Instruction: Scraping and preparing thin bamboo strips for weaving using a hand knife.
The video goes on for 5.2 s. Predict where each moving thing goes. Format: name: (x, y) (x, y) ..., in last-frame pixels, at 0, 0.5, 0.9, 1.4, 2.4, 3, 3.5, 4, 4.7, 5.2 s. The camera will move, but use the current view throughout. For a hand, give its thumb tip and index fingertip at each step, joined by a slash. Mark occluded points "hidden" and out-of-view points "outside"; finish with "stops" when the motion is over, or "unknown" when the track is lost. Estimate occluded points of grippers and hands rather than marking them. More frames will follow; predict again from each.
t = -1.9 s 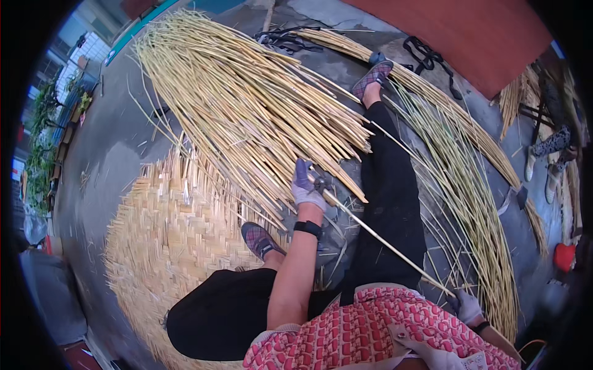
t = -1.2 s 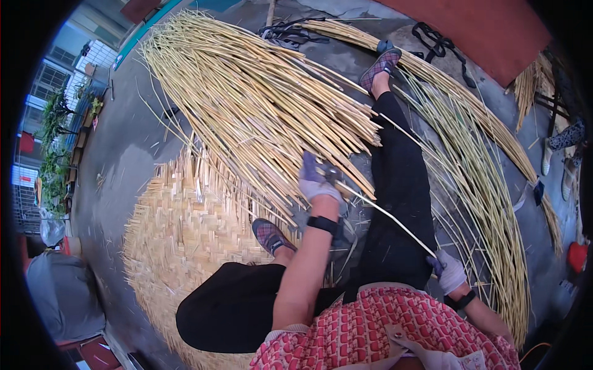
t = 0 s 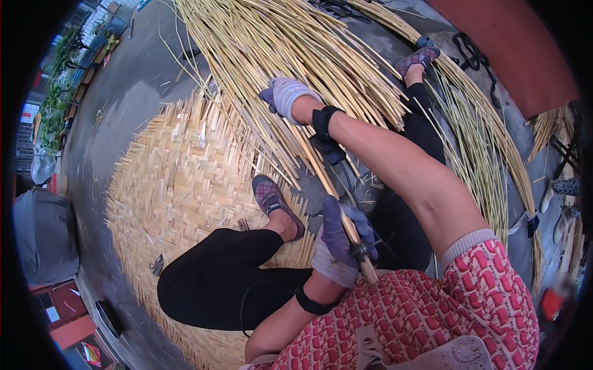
small metal reed-splitting knife: (359, 252) (342, 147) (333, 131) (340, 148) (404, 175) (301, 152) (356, 197) (347, 230) (347, 121) (354, 142)
thin bamboo strip: (313, 161) (354, 169) (393, 209) (393, 226) (417, 213) (467, 213) hidden hidden hidden hidden
thin bamboo strip: hidden hidden hidden hidden hidden hidden (347, 135) (318, 159) (394, 193) (395, 201)
left hand: (327, 198)/(356, 217) (325, 117)/(332, 130) (320, 107)/(324, 115) (326, 121)/(333, 128) (391, 134)/(391, 140) (296, 126)/(297, 139) (367, 151)/(366, 160) (315, 178)/(342, 193) (329, 90)/(336, 105) (331, 112)/(339, 119)
right hand: (271, 110)/(270, 101) (357, 191)/(361, 189) (449, 306)/(457, 307) (437, 298)/(441, 299) (428, 253)/(429, 253) (499, 280)/(493, 276) (360, 110)/(348, 104) (280, 105)/(293, 112) (435, 278)/(446, 278) (437, 280)/(443, 285)

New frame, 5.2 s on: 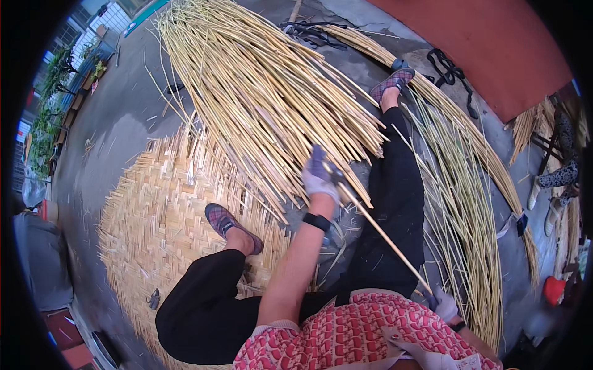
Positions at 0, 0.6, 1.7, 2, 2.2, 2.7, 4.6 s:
small metal reed-splitting knife: (335, 177) (374, 205) (346, 187) (249, 193) (273, 218) (355, 265) (349, 179)
thin bamboo strip: (378, 228) (386, 226) (386, 229) (426, 210) hidden hidden hidden
thin bamboo strip: hidden hidden hidden hidden hidden (324, 191) (387, 230)
left hand: (312, 150)/(320, 155) (367, 167)/(372, 177) (331, 168)/(333, 172) (232, 176)/(239, 182) (269, 199)/(266, 207) (361, 227)/(364, 231) (317, 141)/(323, 141)
right hand: (427, 295)/(434, 298) (402, 267)/(403, 276) (413, 266)/(415, 266) (462, 278)/(455, 275) (467, 241)/(475, 228) (261, 132)/(266, 139) (422, 284)/(424, 285)

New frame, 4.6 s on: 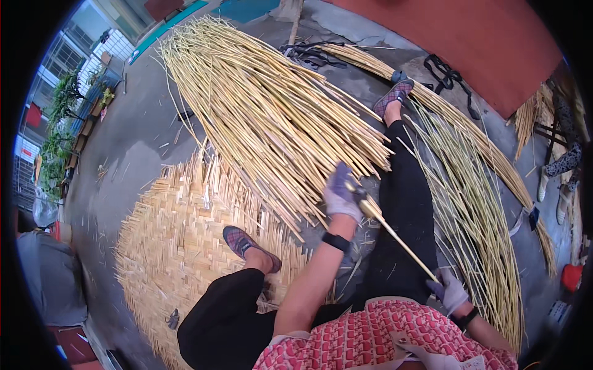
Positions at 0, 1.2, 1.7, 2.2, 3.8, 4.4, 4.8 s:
small metal reed-splitting knife: (359, 194) (201, 123) (231, 125) (376, 248) (263, 168) (352, 210) (350, 211)
thin bamboo strip: hidden hidden hidden hidden (372, 240) (390, 248) (389, 248)
left hand: (326, 161)/(332, 161) (203, 101)/(199, 113) (234, 113)/(234, 118) (391, 224)/(385, 243) (249, 148)/(262, 153) (312, 185)/(318, 182) (321, 185)/(325, 183)
right hand: (437, 289)/(439, 290) (493, 247)/(501, 244) (472, 267)/(479, 258) (502, 220)/(497, 214) (456, 292)/(464, 290) (426, 287)/(433, 285) (423, 285)/(430, 281)

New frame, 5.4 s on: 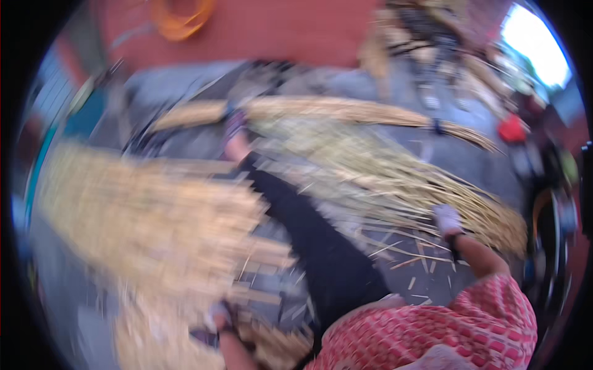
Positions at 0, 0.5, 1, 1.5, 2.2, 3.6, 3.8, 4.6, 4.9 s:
small metal reed-splitting knife: hidden hidden hidden (296, 333) (228, 309) (195, 275) (214, 290) (310, 348) (282, 341)
thin bamboo strip: hidden hidden hidden (241, 300) (252, 318) (308, 286) (330, 207) hidden hidden
thin bamboo strip: hidden hidden hidden hidden hidden hidden hidden (226, 315) (241, 326)
left hand: (214, 274)/(218, 274) (189, 265)/(202, 260) (221, 237)/(218, 225) (259, 299)/(272, 301) (195, 306)/(212, 299) (171, 268)/(179, 270) (190, 279)/(201, 282) (261, 329)/(289, 325) (229, 336)/(250, 322)
right hand: (435, 219)/(434, 217) (379, 265)/(374, 257) (381, 256)/(377, 250) (202, 286)/(203, 283) (217, 304)/(212, 296) (422, 266)/(428, 264) (448, 231)/(445, 235) (155, 295)/(165, 296) (185, 314)/(181, 312)

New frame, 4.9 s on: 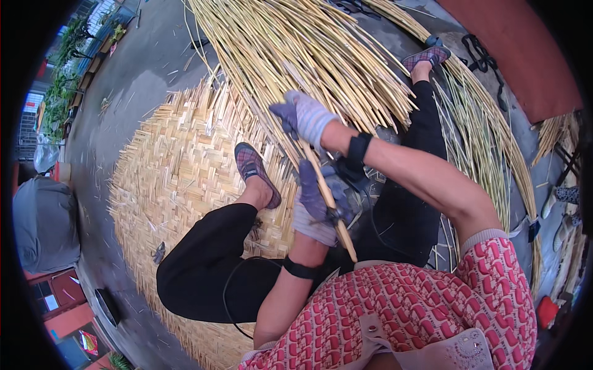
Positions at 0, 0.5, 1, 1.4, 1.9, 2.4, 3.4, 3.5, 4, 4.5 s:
small metal reed-splitting knife: (335, 216) (350, 113) (395, 156) (327, 126) (367, 157) (277, 152) (372, 254) (377, 262) (319, 189) (308, 96)
thin bamboo strip: (316, 170) (370, 144) (418, 198) (387, 193) (400, 204) hidden hidden hidden hidden hidden
thin bamboo strip: hidden hidden hidden hidden hidden hidden (330, 159) (330, 162) (311, 177) (376, 173)
left hand: (300, 166)/(329, 174) (329, 80)/(338, 94) (374, 123)/(374, 119) (309, 98)/(313, 106) (338, 120)/(341, 124) (282, 134)/(263, 139) (352, 195)/(373, 212) (356, 208)/(378, 226) (277, 144)/(307, 150) (281, 69)/(291, 80)
right hand: (278, 116)/(275, 113) (384, 184)/(395, 182) (435, 239)/(439, 233) (437, 263)/(444, 258) (427, 250)/(432, 245) (480, 268)/(485, 267) (266, 94)/(272, 90) (271, 88)/(266, 83) (279, 117)/(281, 109) (424, 247)/(437, 243)

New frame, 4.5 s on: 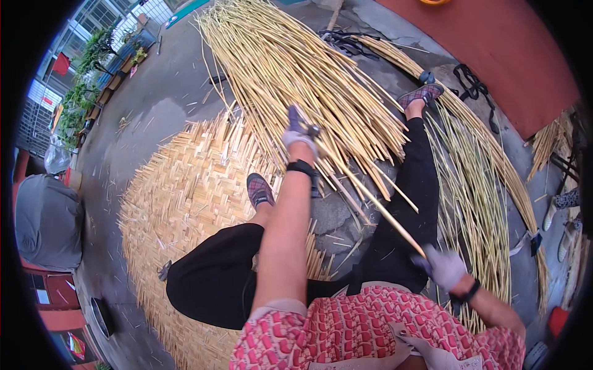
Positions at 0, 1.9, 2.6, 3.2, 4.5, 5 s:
small metal reed-splitting knife: (313, 132) (320, 180) (351, 257) (296, 185) (391, 193) (383, 177)
thin bamboo strip: hidden hidden (317, 184) (306, 206) (414, 232) (409, 237)
left hand: (290, 108)/(299, 119) (312, 154)/(315, 165) (334, 210)/(353, 227) (273, 161)/(291, 171) (361, 150)/(363, 153) (373, 146)/(373, 152)
right hand: (420, 264)/(432, 260) (476, 300)/(479, 296) (270, 134)/(275, 142) (298, 185)/(295, 179) (436, 287)/(441, 287) (430, 302)/(433, 304)

